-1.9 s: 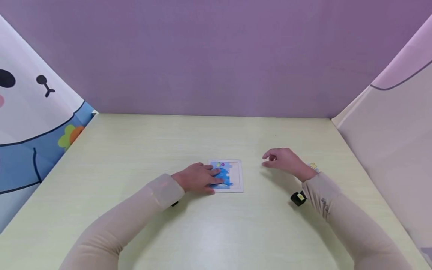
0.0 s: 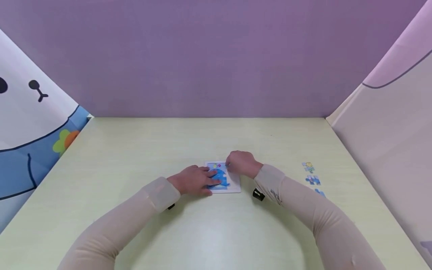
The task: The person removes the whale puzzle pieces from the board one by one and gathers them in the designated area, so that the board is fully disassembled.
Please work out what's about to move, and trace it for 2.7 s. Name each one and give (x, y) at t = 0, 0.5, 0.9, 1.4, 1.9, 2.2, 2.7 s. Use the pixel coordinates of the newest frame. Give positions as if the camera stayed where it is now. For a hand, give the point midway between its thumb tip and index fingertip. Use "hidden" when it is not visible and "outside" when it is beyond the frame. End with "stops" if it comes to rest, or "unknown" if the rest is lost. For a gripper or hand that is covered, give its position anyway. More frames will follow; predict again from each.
lavender puzzle piece with pink spot: (221, 166) (221, 165) (221, 166) (220, 166) (217, 166) (220, 165) (231, 163)
right hand: (227, 168) (226, 168) (225, 169) (224, 168) (220, 165) (223, 163) (233, 159)

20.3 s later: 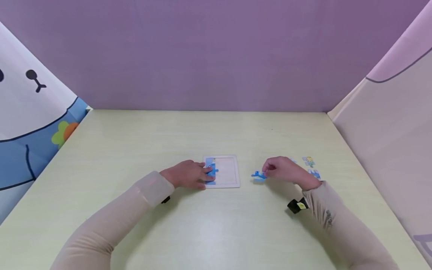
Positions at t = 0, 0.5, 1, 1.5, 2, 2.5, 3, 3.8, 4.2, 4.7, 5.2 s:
blue edge puzzle piece: (259, 175) (276, 181) (293, 188) (301, 193) (299, 193) (298, 193) (299, 194) hidden hidden hidden hidden
right hand: (263, 174) (281, 179) (298, 185) (304, 190) (302, 190) (300, 188) (277, 171) (231, 164) (216, 166) stops

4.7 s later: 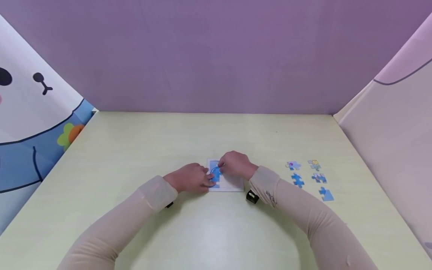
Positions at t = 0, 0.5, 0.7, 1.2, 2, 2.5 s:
pale blue corner puzzle piece: (215, 164) (214, 163) (214, 163) (214, 163) (221, 163) (230, 163)
right hand: (218, 169) (217, 169) (218, 169) (217, 168) (224, 167) (232, 166)

